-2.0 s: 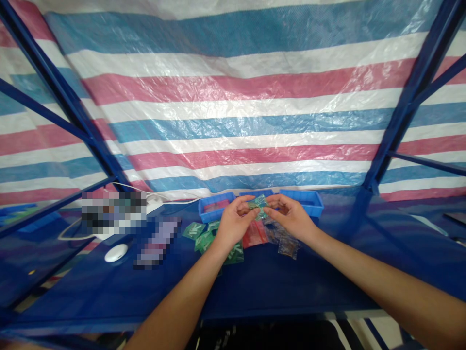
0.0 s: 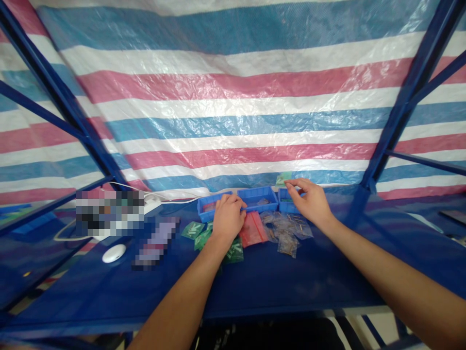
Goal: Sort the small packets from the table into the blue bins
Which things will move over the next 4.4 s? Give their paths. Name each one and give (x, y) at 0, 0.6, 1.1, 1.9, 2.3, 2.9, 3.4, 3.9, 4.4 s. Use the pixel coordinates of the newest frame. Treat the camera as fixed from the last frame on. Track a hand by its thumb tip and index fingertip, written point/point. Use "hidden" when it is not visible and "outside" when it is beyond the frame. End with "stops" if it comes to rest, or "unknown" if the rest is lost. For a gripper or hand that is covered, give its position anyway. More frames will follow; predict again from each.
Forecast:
small green packet: (283, 179) (288, 190) (291, 200) stops
small clear packet: (269, 219) (269, 219) (269, 219) (271, 220) (269, 215) (266, 213) (263, 208) (263, 210) (266, 210)
left hand: (244, 211)/(248, 209) (249, 211)/(253, 206) (272, 238)/(269, 223) (268, 223)/(268, 223) (268, 222)/(269, 217) (265, 216)/(268, 211) (263, 211)/(260, 203) (262, 215)/(258, 207) (268, 218)/(265, 206)
right hand: (290, 186)/(285, 184) (288, 195)/(292, 201) (281, 197)/(282, 203) (278, 222)/(269, 220) (277, 211)/(268, 208) (267, 213)/(263, 199) (268, 211)/(265, 205) (265, 216)/(261, 209) (267, 219)/(264, 208)

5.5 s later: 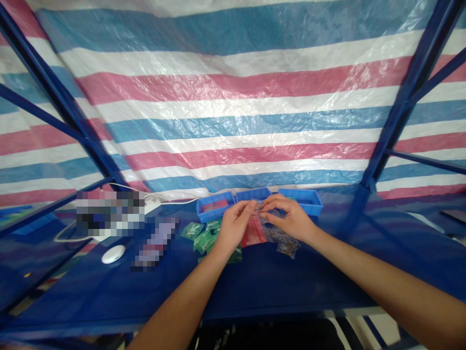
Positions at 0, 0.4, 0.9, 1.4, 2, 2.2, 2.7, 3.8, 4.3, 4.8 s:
small clear packet: (260, 208) (263, 211) (262, 210) (263, 212) (263, 213) (263, 211) (260, 204) (262, 195) (260, 203) (260, 203)
left hand: (255, 206)/(259, 205) (262, 212)/(260, 208) (263, 213)/(259, 201) (263, 215)/(261, 206) (259, 215)/(263, 211) (259, 215)/(265, 212) (255, 212)/(262, 209) (254, 209)/(246, 190) (251, 211)/(253, 196) (252, 213)/(250, 191)
right hand: (263, 216)/(263, 213) (266, 208)/(263, 196) (264, 213)/(262, 208) (265, 211)/(265, 208) (265, 214)/(263, 211) (267, 212)/(264, 210) (267, 209)/(263, 208) (271, 205)/(265, 195) (271, 207)/(264, 195) (266, 226)/(263, 227)

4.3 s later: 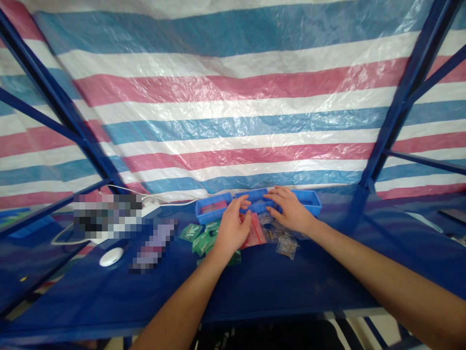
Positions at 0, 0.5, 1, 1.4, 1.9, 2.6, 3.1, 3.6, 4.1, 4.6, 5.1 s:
small clear packet: hidden (270, 226) (268, 223) (261, 211) (261, 209) (262, 213) (262, 214) (263, 215) (263, 213) stops
left hand: (249, 213)/(252, 197) (251, 214)/(249, 193) (252, 215)/(251, 194) (261, 219)/(260, 203) (260, 216)/(259, 207) (262, 222)/(262, 208) (262, 223)/(261, 208) (264, 225)/(261, 207) (264, 224)/(261, 208) (262, 224)/(259, 203) (260, 218)/(256, 201)
right hand: (270, 208)/(263, 196) (265, 227)/(262, 229) (265, 224)/(261, 225) (268, 210)/(263, 209) (263, 217)/(263, 205) (265, 222)/(260, 212) (263, 224)/(261, 212) (261, 227)/(260, 213) (262, 225)/(261, 212) (260, 222)/(262, 213) (261, 217)/(265, 211)

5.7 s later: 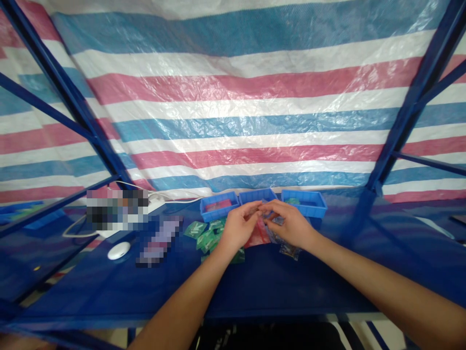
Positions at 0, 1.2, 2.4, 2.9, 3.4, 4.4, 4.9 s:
small clear packet: (264, 212) (264, 207) (263, 198) (262, 204) (262, 204) hidden hidden
red packet of small parts: (258, 232) (258, 232) (258, 232) (258, 232) (255, 230) (264, 215) (265, 214)
left hand: (263, 214)/(265, 202) (261, 218)/(267, 203) (258, 209)/(249, 194) (254, 208)/(250, 194) (247, 204)/(245, 194) (259, 218)/(267, 205) (261, 212)/(267, 206)
right hand: (268, 222)/(258, 214) (268, 214)/(264, 212) (272, 207)/(265, 200) (270, 211)/(264, 203) (262, 253)/(254, 239) (274, 201)/(268, 204) (275, 200)/(269, 204)

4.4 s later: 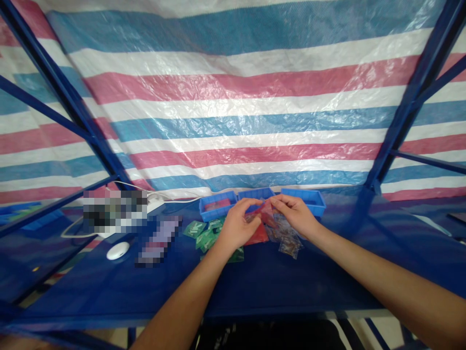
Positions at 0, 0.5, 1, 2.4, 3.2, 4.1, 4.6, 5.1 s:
red packet of small parts: (262, 214) (263, 213) (257, 212) (264, 215) (257, 208) (258, 205) (259, 204) (265, 200)
left hand: (258, 217)/(266, 204) (259, 212)/(266, 205) (252, 202)/(252, 195) (262, 212)/(264, 208) (258, 209)/(258, 207) (258, 207)/(261, 206) (258, 207)/(261, 206) (267, 216)/(266, 204)

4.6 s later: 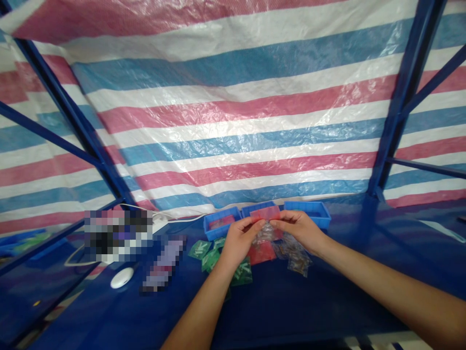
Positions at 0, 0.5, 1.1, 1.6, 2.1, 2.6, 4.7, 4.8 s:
red packet of small parts: (267, 221) (272, 216) (263, 219) (266, 219) (271, 218) (264, 218) (216, 206) hidden
left hand: (265, 223)/(267, 222) (275, 232)/(273, 219) (261, 222)/(266, 222) (262, 222)/(266, 218) (278, 237)/(273, 220) (263, 223)/(265, 219) (216, 206)/(213, 201) unknown

